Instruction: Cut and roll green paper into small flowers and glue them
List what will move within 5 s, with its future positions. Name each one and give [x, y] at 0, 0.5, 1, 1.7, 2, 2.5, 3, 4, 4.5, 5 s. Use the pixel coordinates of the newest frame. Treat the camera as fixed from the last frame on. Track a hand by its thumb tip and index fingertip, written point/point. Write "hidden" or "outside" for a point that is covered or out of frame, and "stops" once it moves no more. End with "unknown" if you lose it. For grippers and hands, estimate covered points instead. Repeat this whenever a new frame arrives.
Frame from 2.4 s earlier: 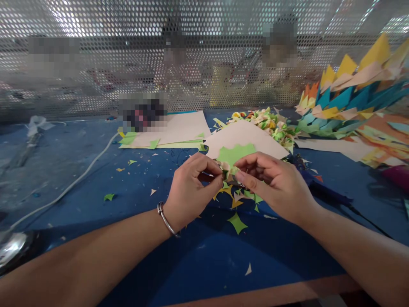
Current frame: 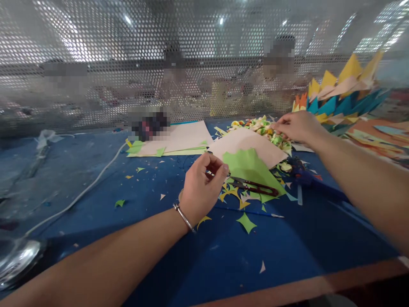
pale pink paper sheet with scalloped edge: [246, 144] [246, 144] [247, 146] [265, 106] [271, 96] [229, 126] [192, 124] [192, 143] [197, 147] [197, 147]
green paper sheet with scalloped edge: [251, 171] [251, 171] [251, 171] [251, 171] [251, 171] [251, 171] [253, 167] [256, 161] [243, 181] [205, 141]
left hand: [224, 167]/[222, 172] [226, 168]/[224, 172] [224, 168]/[223, 172] [219, 160]/[215, 160] [215, 152]/[207, 143] [222, 149]/[220, 157] [201, 146]/[197, 152] [196, 149]/[191, 154] [217, 147]/[215, 158] [220, 160]/[217, 167]
right hand: [265, 127]/[277, 132] [265, 140]/[268, 142] [265, 144]/[269, 144] [297, 107]/[301, 107] [301, 106]/[308, 105] [259, 129]/[265, 129] [250, 149]/[270, 155] [255, 142]/[264, 149] [244, 156]/[253, 163] [247, 148]/[251, 159]

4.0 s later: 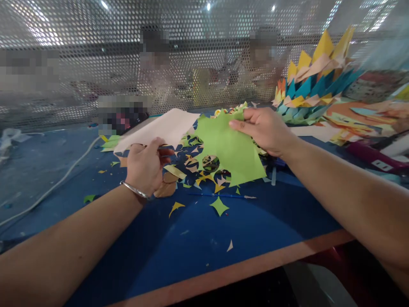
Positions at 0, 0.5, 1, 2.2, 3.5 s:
pale pink paper sheet with scalloped edge: [160, 130] [147, 145] stops
green paper sheet with scalloped edge: [230, 147] [216, 167] [175, 128] [162, 128] [186, 144]
brown cardboard disc: [166, 185] [166, 185] [166, 185] [179, 189] [208, 165]
left hand: [167, 137]/[162, 143] [183, 132]/[184, 145] [189, 146]/[186, 154] [178, 140]/[169, 146] [186, 147]/[187, 156]
right hand: [224, 125]/[236, 133] [209, 140]/[223, 148] [214, 131]/[220, 143] [175, 207]/[162, 185] [210, 175]/[195, 161]

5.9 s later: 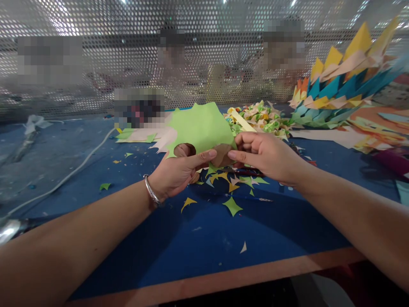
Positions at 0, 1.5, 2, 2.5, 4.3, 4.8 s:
green paper sheet with scalloped edge: [201, 130] [195, 125] [185, 129] [183, 131] [188, 143] [188, 141]
brown cardboard disc: [221, 155] [215, 155] [207, 147] [205, 145] [211, 145] [211, 145]
dark red thread snips: [244, 171] [244, 171] [239, 169] [244, 164] [230, 148] [230, 146]
left hand: [220, 152]/[201, 153] [227, 159]/[206, 156] [215, 150]/[179, 159] [216, 147]/[204, 154] [217, 145]/[205, 154] [217, 145]/[195, 161]
right hand: [223, 159]/[234, 157] [226, 156]/[232, 155] [241, 173]/[246, 172] [240, 168]/[245, 169] [224, 142]/[229, 160] [225, 142]/[227, 161]

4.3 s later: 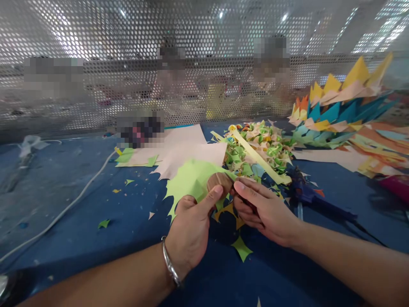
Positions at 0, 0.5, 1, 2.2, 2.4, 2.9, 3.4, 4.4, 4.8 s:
green paper sheet with scalloped edge: [195, 182] [195, 181] [194, 177] [196, 171] [196, 170] [195, 167] [196, 165] [198, 160] [203, 155]
brown cardboard disc: [219, 185] [219, 185] [219, 185] [222, 185] [222, 185] [223, 187] [221, 188] [223, 193] [223, 192]
left hand: [226, 186]/[213, 193] [226, 187]/[203, 203] [232, 187]/[224, 193] [236, 189]/[227, 193] [234, 189]/[223, 193] [232, 188]/[224, 191] [231, 190]/[227, 186] [235, 195]/[230, 188] [235, 195]/[231, 193]
right hand: [232, 183]/[237, 198] [233, 182]/[235, 198] [234, 182]/[236, 198] [238, 184]/[241, 200] [237, 183]/[242, 200] [237, 183]/[248, 199] [237, 184]/[249, 198] [239, 187]/[251, 201] [241, 189]/[254, 202]

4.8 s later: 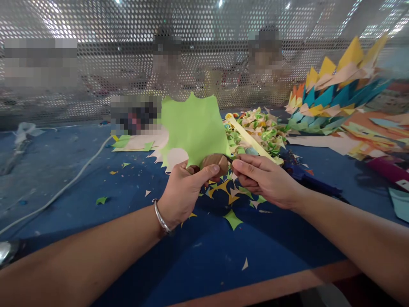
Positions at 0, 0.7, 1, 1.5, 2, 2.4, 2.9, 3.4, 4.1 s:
green paper sheet with scalloped edge: [195, 130] [200, 128] [203, 129] [209, 125] [200, 126] [208, 145] [224, 124] [209, 147] [240, 125]
brown cardboard disc: [215, 165] [217, 169] [216, 170] [217, 173] [209, 165] [217, 173] [218, 169] [209, 165] [221, 175]
dark red thread snips: [236, 162] [238, 164] [238, 166] [238, 168] [236, 166] [238, 167] [243, 166] [234, 165] [236, 168]
left hand: [225, 167]/[222, 167] [227, 170]/[224, 173] [227, 172]/[222, 178] [228, 174]/[223, 181] [219, 167]/[209, 173] [225, 176]/[215, 177] [230, 170]/[231, 165] [219, 161]/[217, 160] [239, 176]/[235, 179]
right hand: [231, 160]/[244, 175] [232, 163]/[247, 177] [232, 165]/[247, 178] [233, 167]/[245, 180] [231, 170]/[238, 177] [224, 179]/[232, 175] [228, 179]/[239, 180] [233, 163]/[235, 183] [235, 163]/[241, 185]

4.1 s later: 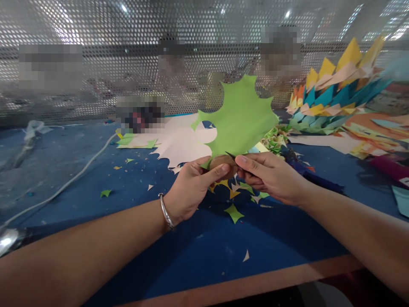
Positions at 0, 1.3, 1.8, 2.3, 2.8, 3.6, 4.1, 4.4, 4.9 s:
green paper sheet with scalloped edge: [242, 118] [251, 122] [253, 123] [254, 123] [256, 124] [270, 141] [251, 141] [250, 146] [260, 148]
brown cardboard disc: [222, 166] [219, 165] [219, 164] [221, 164] [222, 165] [224, 169] [223, 169] [224, 171] [226, 177]
left hand: [240, 166]/[236, 171] [235, 165]/[233, 166] [233, 164]/[231, 163] [234, 166]/[235, 166] [236, 168]/[237, 167] [237, 171]/[236, 177] [235, 175]/[233, 175] [238, 178]/[235, 179] [238, 184]/[231, 190]
right hand: [236, 155]/[242, 178] [233, 159]/[246, 180] [232, 159]/[247, 178] [234, 156]/[246, 177] [235, 156]/[247, 178] [234, 160]/[247, 179] [235, 162]/[252, 180] [236, 163]/[254, 180] [234, 168]/[254, 183]

